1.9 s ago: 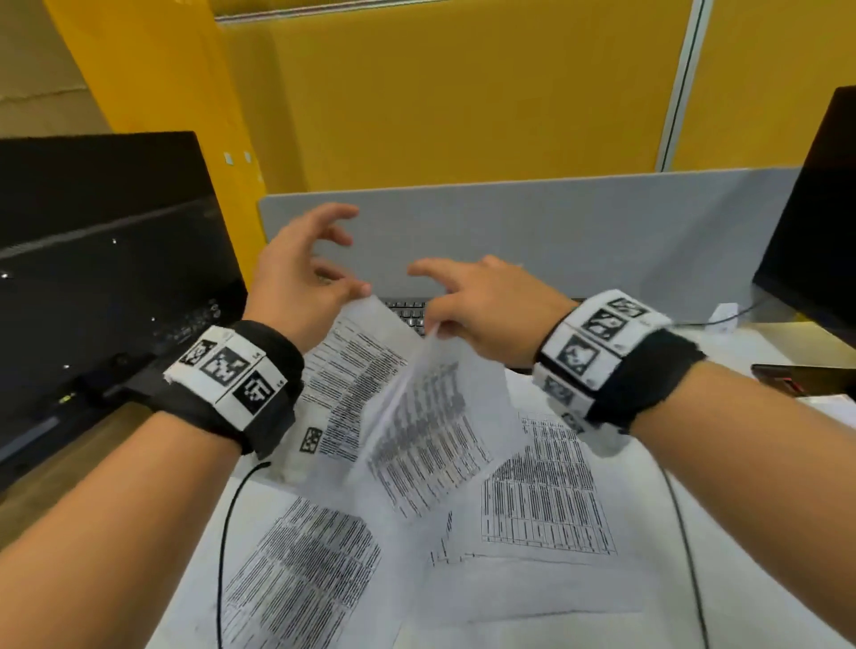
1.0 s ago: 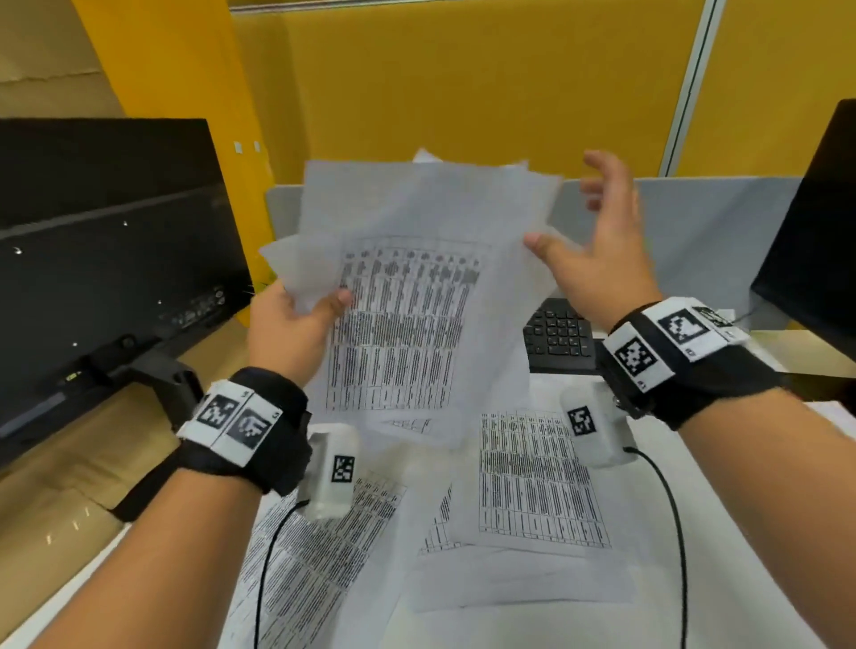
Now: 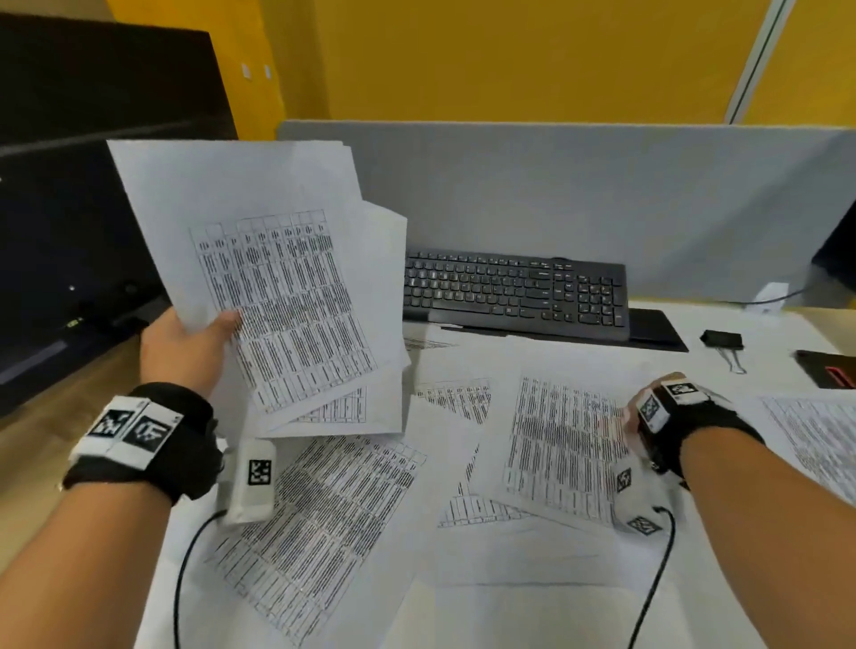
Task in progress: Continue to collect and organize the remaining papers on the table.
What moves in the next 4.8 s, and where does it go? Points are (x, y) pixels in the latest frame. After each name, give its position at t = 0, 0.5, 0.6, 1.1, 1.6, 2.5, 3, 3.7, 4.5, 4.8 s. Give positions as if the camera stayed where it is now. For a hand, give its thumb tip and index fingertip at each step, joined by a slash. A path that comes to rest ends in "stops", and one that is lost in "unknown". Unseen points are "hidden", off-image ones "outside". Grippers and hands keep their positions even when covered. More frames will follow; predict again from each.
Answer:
stack of printed papers: (274, 294) (210, 281) (195, 277) (175, 318) (254, 315) (425, 306) (270, 332) (310, 276) (343, 272) (482, 294)
left hand: (233, 307)/(219, 294) (169, 306)/(152, 293) (157, 307)/(138, 300) (131, 335)/(111, 327) (212, 326)/(196, 312) (385, 337)/(372, 308) (232, 357)/(222, 343) (283, 303)/(266, 270) (347, 290)/(337, 252) (388, 278)/(422, 281)
right hand: (625, 411)/(626, 402) (569, 277)/(568, 265) (510, 345)/(510, 341) (436, 437)/(458, 397) (512, 224)/(501, 175) (510, 234)/(537, 214) (528, 440)/(559, 396) (573, 403)/(597, 388) (605, 196)/(605, 176) (537, 299)/(554, 282)

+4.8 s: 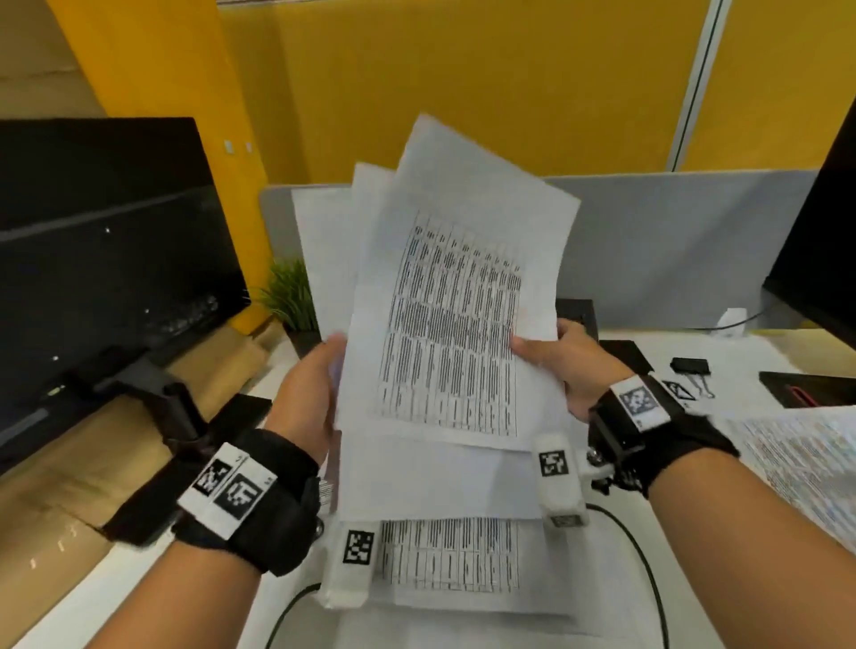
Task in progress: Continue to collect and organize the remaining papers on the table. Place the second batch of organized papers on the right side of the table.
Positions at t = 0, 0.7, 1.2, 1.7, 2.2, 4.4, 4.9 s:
stack of printed papers: (448, 341) (486, 401) (479, 390) (491, 373) (477, 409) hidden (822, 471)
left hand: (357, 333)/(388, 334) (414, 356)/(391, 323) (408, 356)/(385, 328) (397, 320)/(393, 305) (385, 406)/(353, 382) unknown
right hand: (498, 343)/(519, 324) (543, 352)/(572, 309) (530, 365)/(554, 325) (546, 315)/(546, 274) (583, 386)/(595, 366) unknown

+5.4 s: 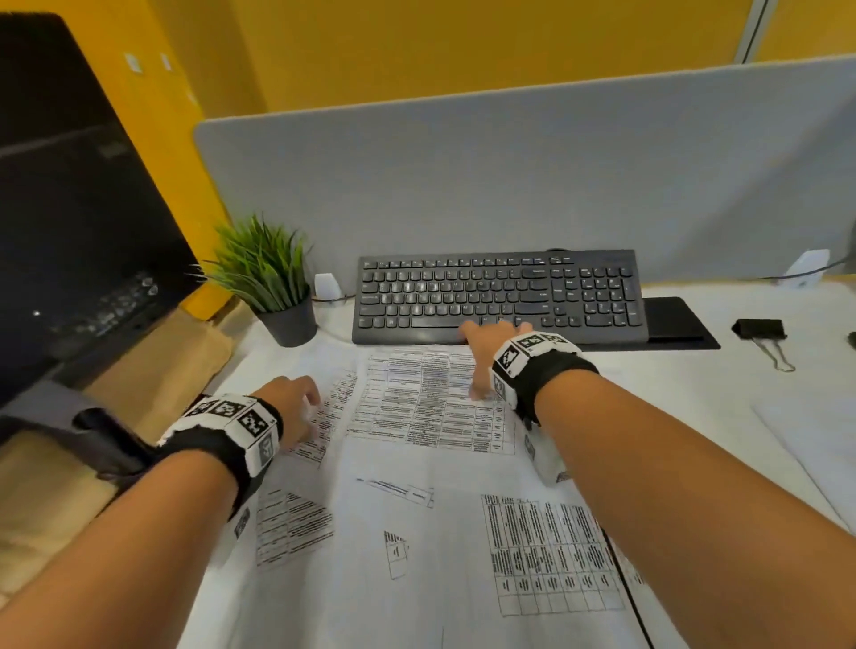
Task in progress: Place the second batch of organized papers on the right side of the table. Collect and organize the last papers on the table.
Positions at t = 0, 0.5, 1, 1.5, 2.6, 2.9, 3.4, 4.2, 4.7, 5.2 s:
stack of printed papers: (431, 401) (575, 260) (566, 402) (646, 394) (546, 406) (508, 418) (260, 458) (228, 463) (214, 393) (461, 444)
left hand: (311, 431)/(314, 403) (459, 436)/(436, 374) (448, 388)/(464, 377) (466, 474)/(425, 405) (483, 243)/(422, 251) (424, 374)/(390, 317) (162, 460)/(147, 447) (121, 457)/(116, 433) (96, 379)/(99, 342) (368, 397)/(339, 337)
right hand: (473, 403)/(465, 345) (645, 256)/(636, 246) (645, 374)/(639, 364) (703, 375)/(752, 324) (623, 352)/(633, 300) (611, 336)/(612, 285) (481, 414)/(471, 361) (454, 386)/(442, 355) (478, 69)/(478, 16) (446, 171)/(397, 87)

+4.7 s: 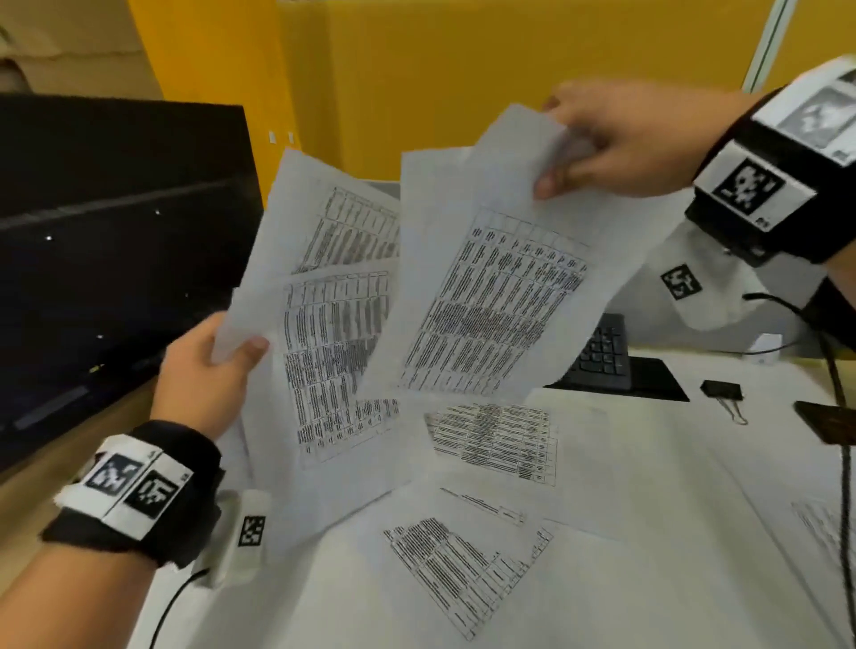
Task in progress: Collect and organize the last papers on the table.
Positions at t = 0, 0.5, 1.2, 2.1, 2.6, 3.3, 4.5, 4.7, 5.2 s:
stack of printed papers: (328, 355) (496, 370) (467, 395) (532, 346) (536, 325) (532, 385) (492, 336) (519, 342) (510, 418)
left hand: (263, 332)/(268, 310) (448, 348)/(428, 320) (411, 385)/(405, 367) (476, 361)/(471, 335) (474, 363)/(452, 323) (467, 374)/(443, 348) (418, 350)/(406, 315) (421, 368)/(374, 340) (412, 399)/(406, 383)
right hand: (525, 190)/(526, 162) (503, 236)/(481, 191) (603, 606)/(611, 496) (553, 232)/(561, 182) (604, 336)/(639, 302) (599, 384)/(633, 354) (600, 394)/(655, 378) (629, 396)/(641, 362) (624, 425)/(642, 393)

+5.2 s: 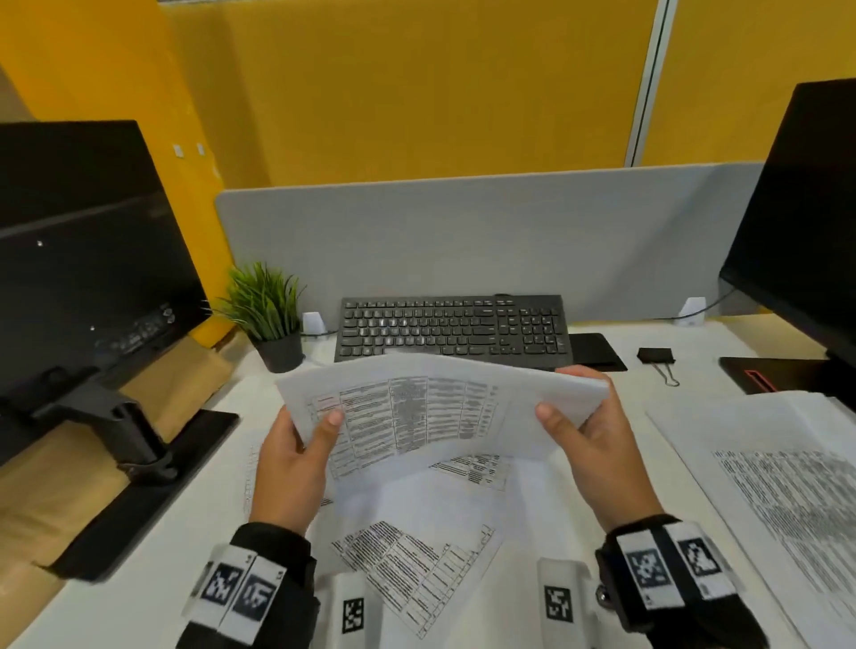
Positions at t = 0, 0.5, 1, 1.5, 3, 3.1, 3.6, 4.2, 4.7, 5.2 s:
stack of printed papers: (435, 415) (454, 371) (413, 376) (240, 402) (161, 456) (180, 450) (394, 395) (220, 441) (114, 471) (114, 472)
left hand: (339, 407)/(333, 392) (371, 342)/(301, 277) (359, 391)/(337, 366) (160, 424)/(151, 420) (84, 500)/(63, 484) (98, 493)/(78, 480) (294, 435)/(293, 424) (149, 491)/(140, 475) (60, 532)/(46, 520) (63, 539)/(45, 524)
right hand: (539, 407)/(555, 374) (514, 306)/(510, 304) (468, 360)/(483, 336) (480, 439)/(491, 378) (524, 383)/(525, 366) (529, 369)/(530, 353) (465, 385)/(462, 376) (412, 412)/(428, 386) (445, 433)/(454, 396) (537, 464)/(529, 453)

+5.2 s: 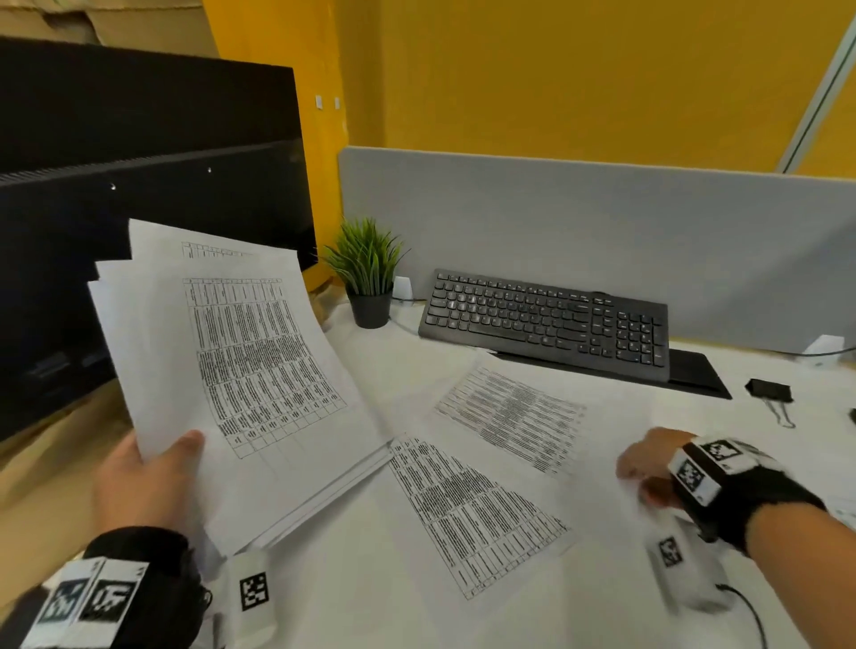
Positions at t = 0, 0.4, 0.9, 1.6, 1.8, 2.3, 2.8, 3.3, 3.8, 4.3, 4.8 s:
stack of printed papers: (247, 381) (291, 384) (315, 385) (271, 370) (277, 371) (306, 366) (537, 379) (570, 371) (580, 378) (586, 384) (559, 368)
left hand: (206, 427)/(194, 411) (248, 426)/(235, 405) (276, 419)/(269, 407) (239, 411)/(225, 391) (241, 413)/(228, 395) (322, 397)/(315, 378) (483, 372)/(490, 350) (495, 354)/(488, 337) (498, 341)/(477, 316) (553, 349)/(530, 273) (447, 370)/(448, 338)
right hand: (620, 471)/(612, 458) (557, 423)/(578, 365) (619, 427)/(638, 406) (511, 456)/(518, 436) (515, 453)/(525, 432) (557, 268)/(557, 247) (606, 360)/(607, 342) (653, 378)/(666, 345) (676, 373)/(714, 340) (665, 352)/(649, 344) (715, 407)/(728, 373)

